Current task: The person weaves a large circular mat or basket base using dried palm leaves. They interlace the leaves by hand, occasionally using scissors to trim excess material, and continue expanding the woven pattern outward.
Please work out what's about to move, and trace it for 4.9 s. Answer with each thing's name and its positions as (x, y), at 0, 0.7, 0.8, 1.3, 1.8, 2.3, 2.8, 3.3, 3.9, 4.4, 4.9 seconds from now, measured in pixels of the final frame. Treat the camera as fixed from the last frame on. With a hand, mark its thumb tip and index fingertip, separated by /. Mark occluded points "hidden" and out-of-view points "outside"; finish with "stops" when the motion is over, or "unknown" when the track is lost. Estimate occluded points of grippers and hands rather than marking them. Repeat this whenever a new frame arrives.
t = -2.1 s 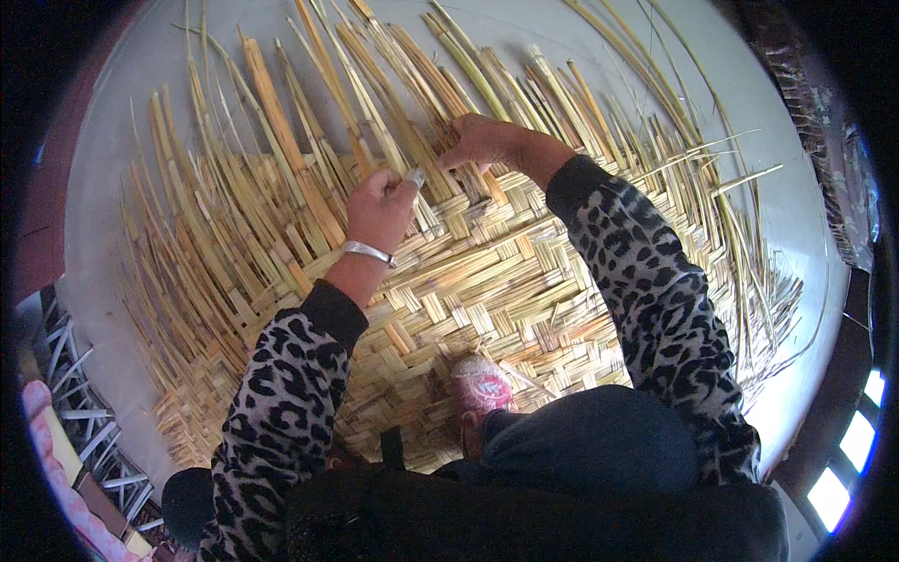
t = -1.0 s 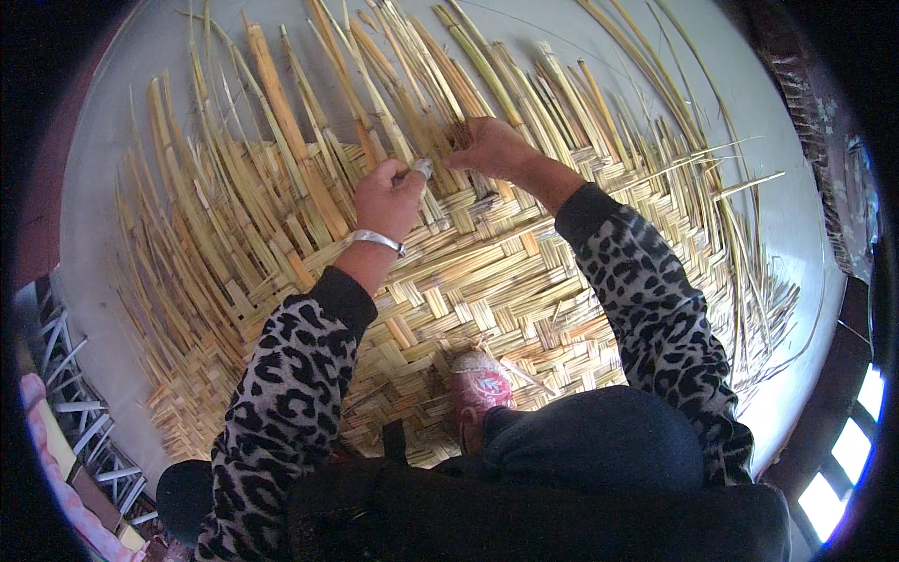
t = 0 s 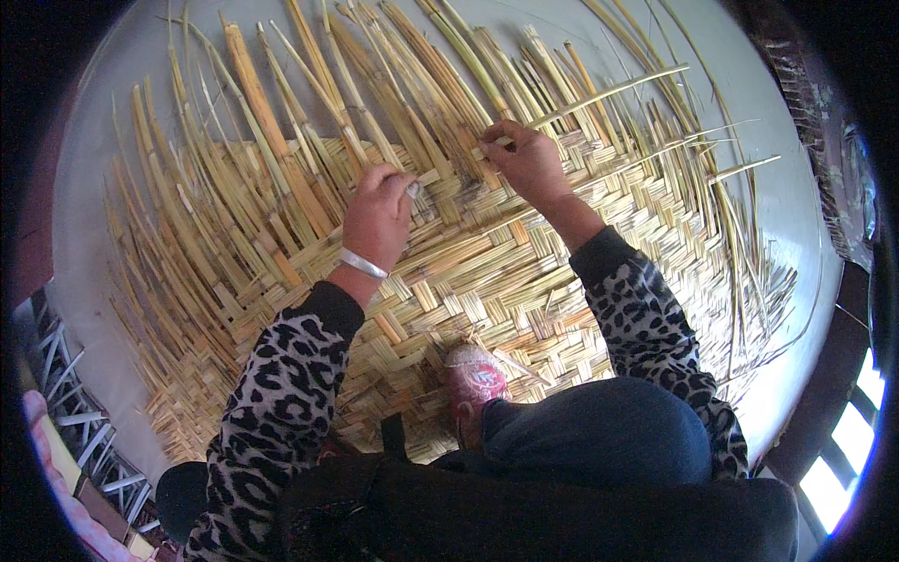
short pale dried leaf strip: (545, 119) (570, 128) (571, 126) (469, 67) (470, 67) (467, 65) (468, 95) (571, 104) (592, 120) (544, 73) (539, 94)
left hand: (406, 194)/(409, 177) (493, 158)/(496, 135) (500, 152)/(496, 137) (487, 137)/(478, 143) (491, 137)/(480, 147) (489, 137)/(480, 150) (479, 135)/(474, 138) (499, 142)/(487, 141) (553, 135)/(552, 116) (551, 110)/(544, 121) (549, 109)/(546, 116)
right hand: (484, 146)/(488, 141) (582, 113)/(580, 106) (599, 110)/(592, 103) (505, 102)/(505, 92) (498, 90)/(505, 76) (494, 104)/(504, 91) (496, 118)/(497, 105) (543, 106)/(539, 106) (609, 107)/(602, 100) (563, 84)/(566, 72) (560, 92)/(559, 79)

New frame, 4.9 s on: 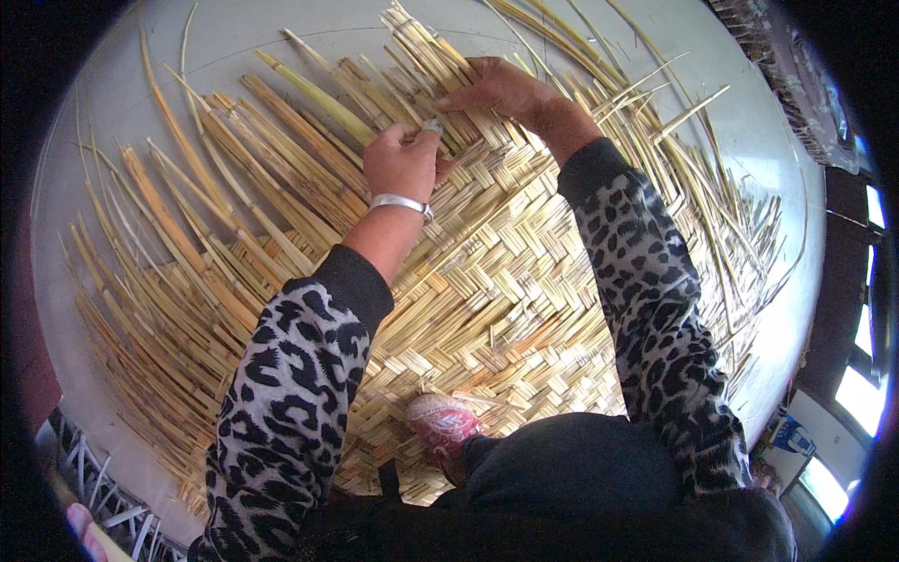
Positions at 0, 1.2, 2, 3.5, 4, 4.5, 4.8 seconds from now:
short pale dried leaf strip: (419, 118) (446, 149) hidden hidden hidden hidden hidden
long thin tapered dried leaf strip: (492, 211) (492, 211) (492, 211) (360, 233) (371, 244) (361, 243) (369, 239)
left hand: (433, 131)/(434, 139) (417, 152)/(420, 131) (430, 191)/(436, 160) (346, 359)/(349, 351) (334, 376)/(324, 368) (333, 376)/(338, 369) (344, 378)/(342, 370)
right hand: (438, 107)/(439, 90) (449, 107)/(462, 93) (462, 132)/(485, 108) (343, 321)/(347, 323) (337, 321)/(344, 324) (334, 354)/(337, 339) (343, 320)/(348, 319)

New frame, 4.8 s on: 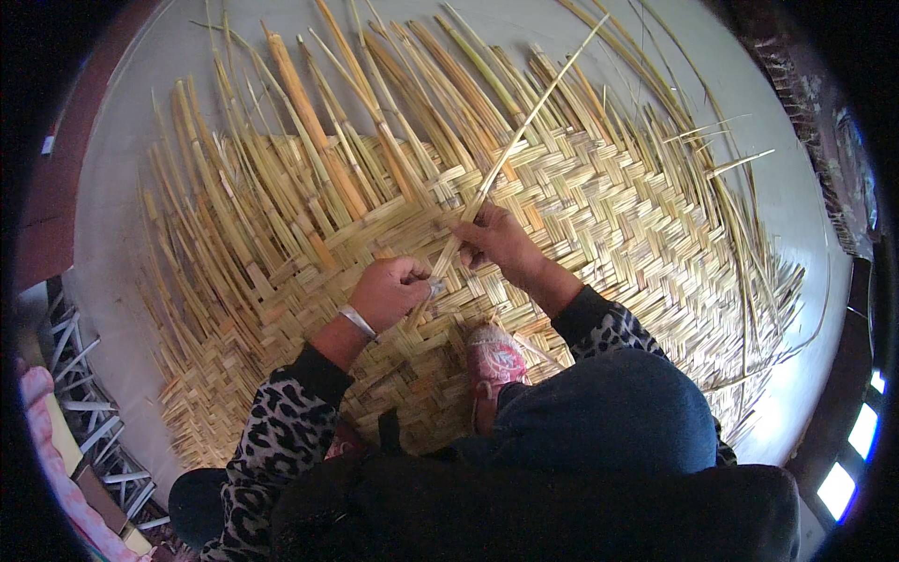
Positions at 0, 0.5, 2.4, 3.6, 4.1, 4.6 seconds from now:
long thin tapered dried leaf strip: (497, 166) (482, 174) (527, 136) (464, 99) (365, 94) (468, 85)
left hand: (428, 282)/(423, 279) (436, 274)/(440, 274) (391, 186)/(389, 187) (449, 170)/(439, 170) (431, 163)/(427, 170) (445, 169)/(442, 164)
right hand: (451, 225)/(449, 231) (449, 243)/(441, 236) (465, 152)/(458, 158) (483, 128)/(476, 121) (448, 122)/(458, 113) (448, 137)/(452, 127)

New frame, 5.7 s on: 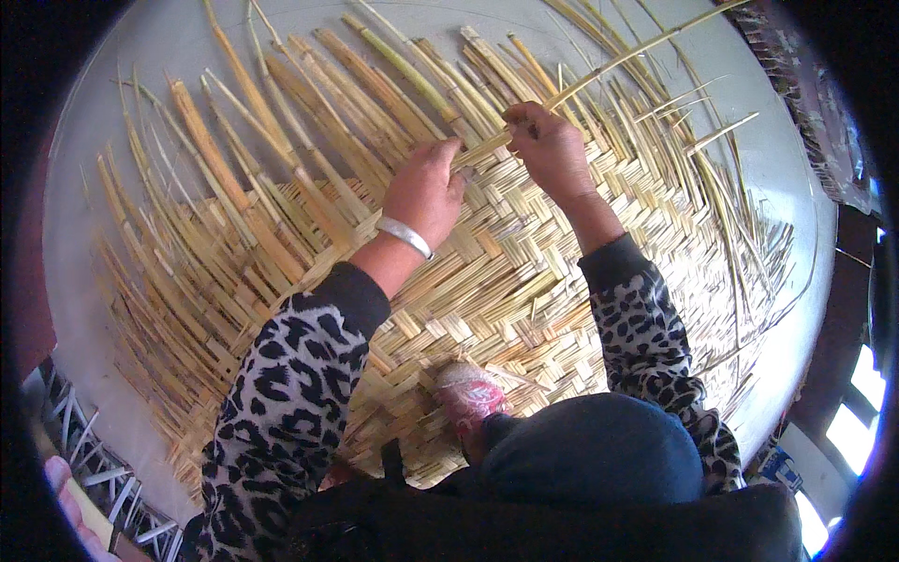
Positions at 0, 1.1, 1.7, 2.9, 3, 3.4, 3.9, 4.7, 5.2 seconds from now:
long thin tapered dried leaf strip: (569, 93) (341, 78) (584, 77) (439, 32) (429, 39) (546, 44) (594, 54) (617, 91) (617, 91)
left hand: (462, 173)/(457, 148) (444, 142)/(443, 150) (455, 157)/(454, 150) (506, 110)/(504, 121) (501, 110)/(499, 119) (504, 123)/(498, 115) (507, 131)/(503, 123) (508, 172)/(516, 145) (306, 203)/(289, 189)
right hand: (512, 125)/(508, 114) (433, 108)/(444, 95) (508, 119)/(506, 110) (503, 78)/(509, 80) (504, 79)/(511, 81) (518, 89)/(518, 75) (518, 93)/(516, 72) (541, 100)/(544, 60) (390, 202)/(372, 179)

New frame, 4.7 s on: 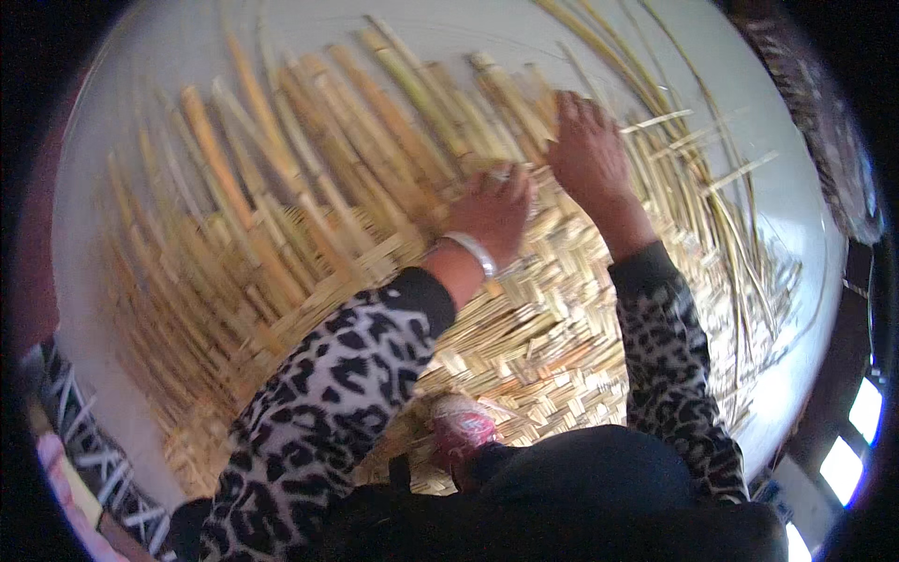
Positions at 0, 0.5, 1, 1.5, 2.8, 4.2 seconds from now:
left hand: (516, 208)/(526, 180) (310, 229)/(294, 211) (304, 208)/(313, 205) (312, 223)/(313, 215) (339, 295)/(343, 260) unknown
right hand: (555, 134)/(562, 93) (393, 237)/(376, 212) (341, 246)/(352, 233) (347, 238)/(344, 220) (421, 315)/(417, 293) (580, 490)/(577, 508)

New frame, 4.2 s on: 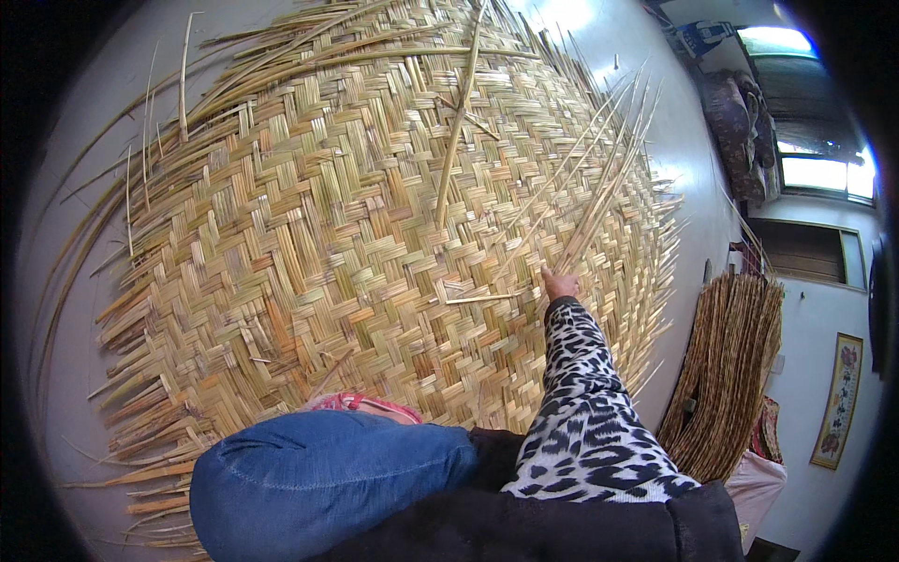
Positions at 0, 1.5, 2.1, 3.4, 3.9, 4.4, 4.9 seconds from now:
long flat tan dried leaf strip: hidden (551, 120) (563, 128) hidden outside (248, 537) (223, 522)
bunch of thin dried leaf strips: (604, 197) (573, 162) (573, 162) hidden hidden hidden hidden
right hand: (543, 268)/(570, 274) (486, 139)/(499, 133) (510, 152)/(510, 156) unknown

